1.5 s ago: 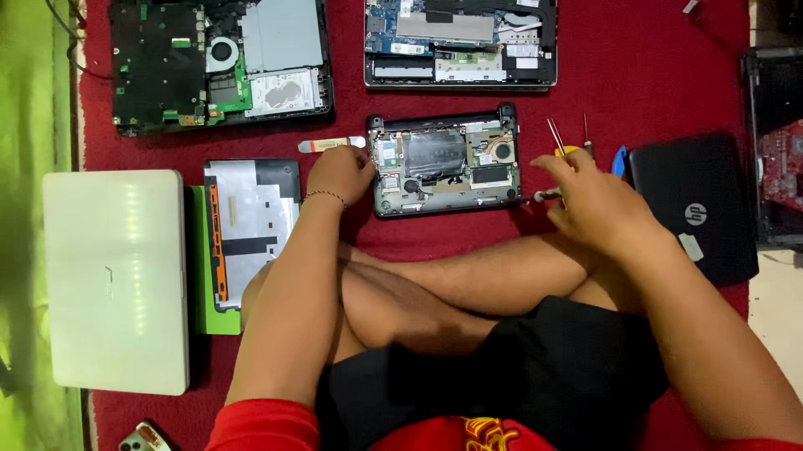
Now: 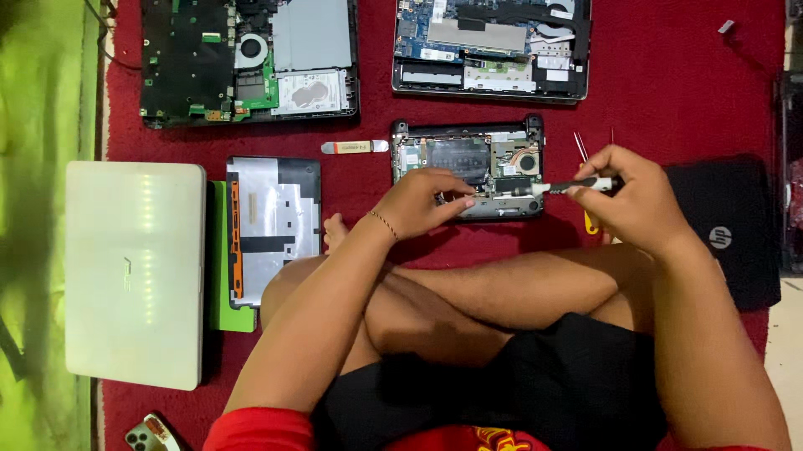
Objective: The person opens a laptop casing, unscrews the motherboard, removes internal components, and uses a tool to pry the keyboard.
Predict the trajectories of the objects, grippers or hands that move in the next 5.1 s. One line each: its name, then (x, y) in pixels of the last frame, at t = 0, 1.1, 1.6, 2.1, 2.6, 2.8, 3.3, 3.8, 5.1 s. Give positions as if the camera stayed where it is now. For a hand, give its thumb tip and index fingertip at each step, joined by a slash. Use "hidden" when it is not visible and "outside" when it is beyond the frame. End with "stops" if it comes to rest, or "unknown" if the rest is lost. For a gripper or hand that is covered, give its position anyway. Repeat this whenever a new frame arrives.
white and black precision screwdriver: (571, 185) (532, 131) (532, 130) (530, 131) (530, 132) (531, 132) (516, 130) (507, 125) (508, 121)
left hand: (472, 204)/(475, 195) (365, 184)/(362, 187) (367, 187)/(362, 189) (375, 183)/(363, 184) (379, 172)/(380, 160) (394, 171)/(393, 153) (411, 190)/(406, 156) (409, 186)/(404, 159) (413, 179)/(408, 143)
right hand: (572, 190)/(581, 182) (544, 134)/(553, 123) (544, 132)/(551, 124) (545, 134)/(553, 125) (544, 135)/(550, 126) (541, 133)/(548, 123) (520, 126)/(540, 133) (516, 128)/(511, 116) (514, 124)/(511, 91)

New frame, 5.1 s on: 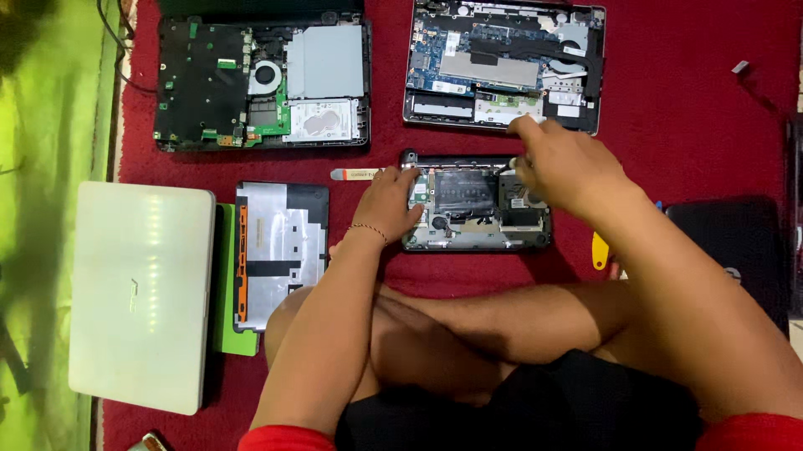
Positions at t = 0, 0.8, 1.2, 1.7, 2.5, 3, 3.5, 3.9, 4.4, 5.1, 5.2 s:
white and black precision screwdriver: (518, 163) (523, 158) (524, 162) (562, 176) (574, 208) (559, 211) (537, 199) (524, 198) stops
left hand: (420, 209)/(416, 173) (425, 205)/(423, 175) (427, 205)/(426, 171) (449, 204)/(455, 181) (405, 185)/(407, 183) (388, 201)/(384, 206) (382, 207)/(376, 206) (374, 203)/(365, 202) (373, 202)/(362, 203) (390, 186)/(381, 191) (396, 188)/(390, 189)
right hand: (524, 167)/(522, 133) (533, 176)/(523, 134) (535, 165)/(536, 148) (567, 168)/(568, 173) (564, 213)/(577, 204) (550, 216)/(564, 208) (532, 205)/(552, 206) (524, 216)/(520, 193) (539, 226)/(525, 188) (540, 211)/(537, 188) (538, 230)/(530, 187)

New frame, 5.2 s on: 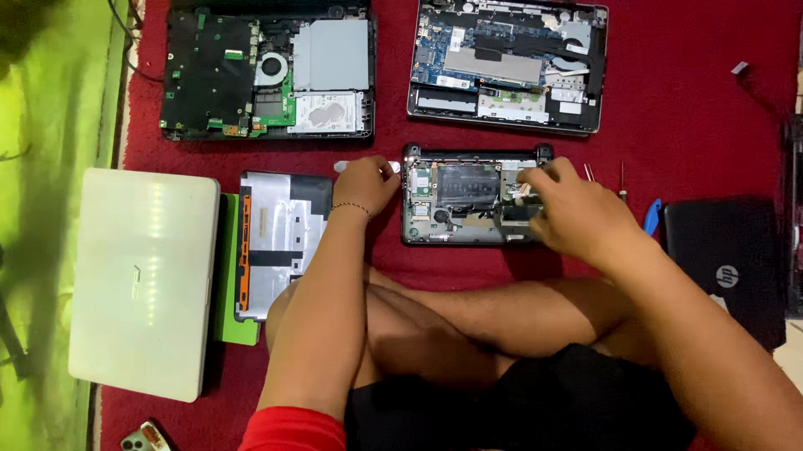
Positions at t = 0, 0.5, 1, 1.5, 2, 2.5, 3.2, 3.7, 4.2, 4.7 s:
white and black precision screwdriver: (524, 190) (527, 192) (532, 200) (578, 210) (562, 213) (560, 212) (527, 203) (569, 210) (566, 204) (504, 184)
left hand: (397, 181)/(391, 182) (384, 189)/(382, 194) (389, 193)/(389, 190) (424, 197)/(430, 187) (440, 207)/(446, 192) (439, 211)/(444, 196) (439, 203)/(442, 192) (440, 204)/(444, 192) (465, 209)/(466, 202) (406, 178)/(406, 176)
right hand: (537, 223)/(530, 180) (541, 217)/(533, 181) (541, 213)/(546, 190) (581, 221)/(585, 208) (556, 222)/(565, 209) (555, 218)/(562, 208) (539, 218)/(528, 181) (559, 213)/(566, 205) (563, 200)/(563, 197) (501, 193)/(516, 181)

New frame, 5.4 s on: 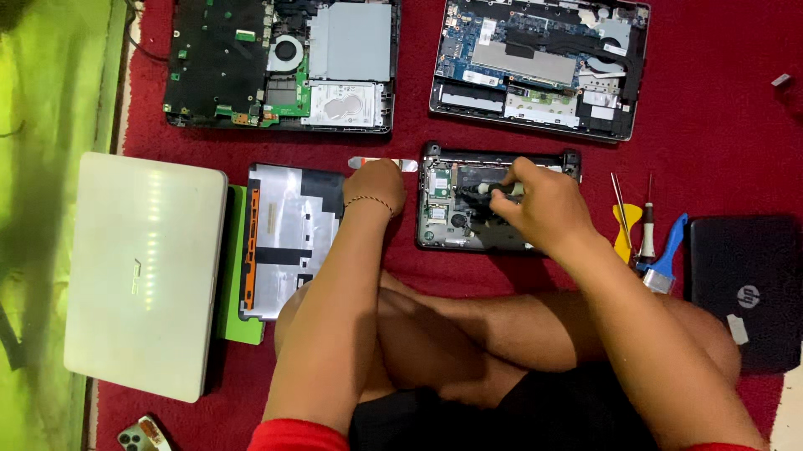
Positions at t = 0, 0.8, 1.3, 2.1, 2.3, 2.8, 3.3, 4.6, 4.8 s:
white and black precision screwdriver: (497, 188) (496, 189) (490, 185) (467, 180) (466, 177) hidden hidden (514, 192) (517, 196)
left hand: (390, 185)/(389, 187) (383, 185)/(386, 188) (386, 190)/(387, 192) (378, 188)/(378, 190) (375, 187)/(375, 182) (391, 194)/(394, 193) (437, 193)/(444, 181) (446, 196)/(455, 186) (453, 196)/(458, 193)
right hand: (497, 196)/(510, 186) (496, 195)/(510, 187) (486, 191)/(496, 184) (469, 183)/(466, 160) (474, 178)/(476, 157) (472, 182)/(472, 161) (480, 179)/(476, 156) (526, 202)/(534, 190) (536, 210)/(542, 199)

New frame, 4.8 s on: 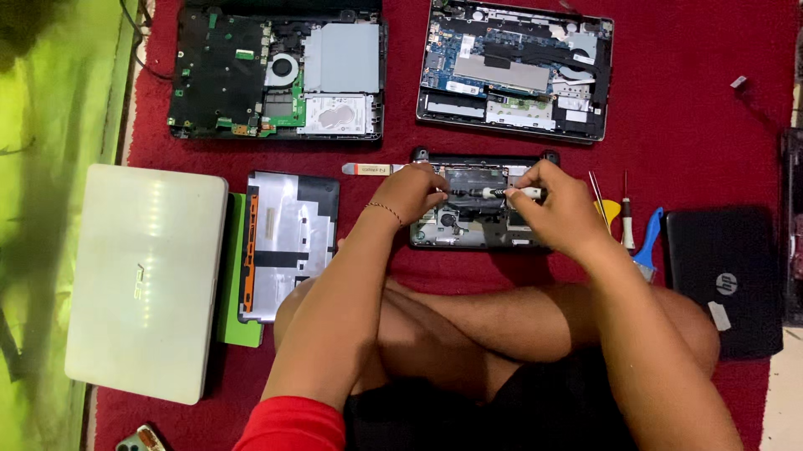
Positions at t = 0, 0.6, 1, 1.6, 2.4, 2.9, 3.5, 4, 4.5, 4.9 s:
white and black precision screwdriver: (501, 193) (489, 268) stops
black laptop hard drive: (474, 189) (474, 189) (474, 189) (473, 188) (478, 190) (466, 174) (421, 175) (302, 223) (306, 223) (310, 222)
left hand: (441, 195)/(446, 192) (398, 195)/(385, 198) (388, 203)/(381, 202) (388, 204)/(384, 204) (434, 202)/(431, 174) (465, 179)/(461, 163) (408, 166)/(405, 139) (285, 214)/(278, 205) (372, 207)/(356, 172) (427, 226)/(431, 219)
right hand: (517, 201)/(522, 191) (514, 271)/(516, 267) (496, 233)/(491, 223) (493, 221)/(497, 218) (524, 190)/(523, 186) (514, 187)/(524, 161) (437, 193)/(448, 175) (314, 237)/(317, 213) (480, 261)/(478, 243) (475, 248)/(473, 234)

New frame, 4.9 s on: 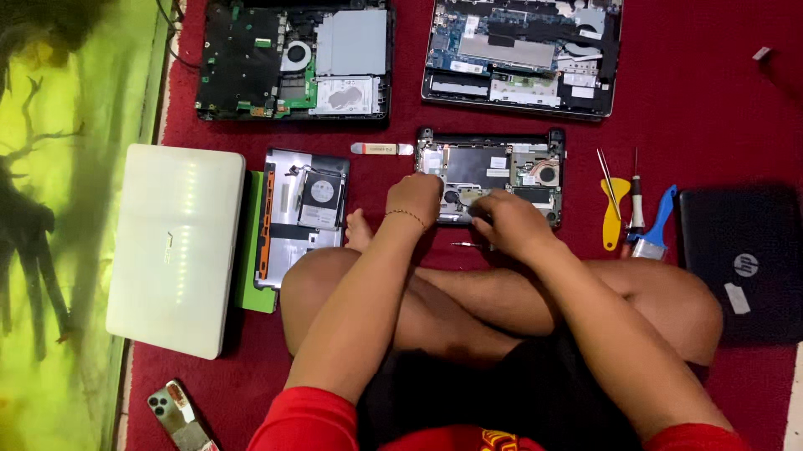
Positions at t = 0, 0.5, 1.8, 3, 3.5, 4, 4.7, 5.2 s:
left hand: (430, 202)/(434, 197) (456, 212)/(452, 205) (454, 204)/(451, 202) (285, 217)/(284, 221) (280, 203)/(282, 196) (406, 191)/(405, 190) (420, 186)/(418, 184) (425, 181)/(425, 184)
right hand: (475, 222)/(475, 210) (475, 213)/(475, 205) (470, 211)/(474, 205) (333, 227)/(324, 209) (423, 214)/(417, 196) (475, 222)/(476, 211) (442, 203)/(439, 190) (443, 209)/(436, 190)

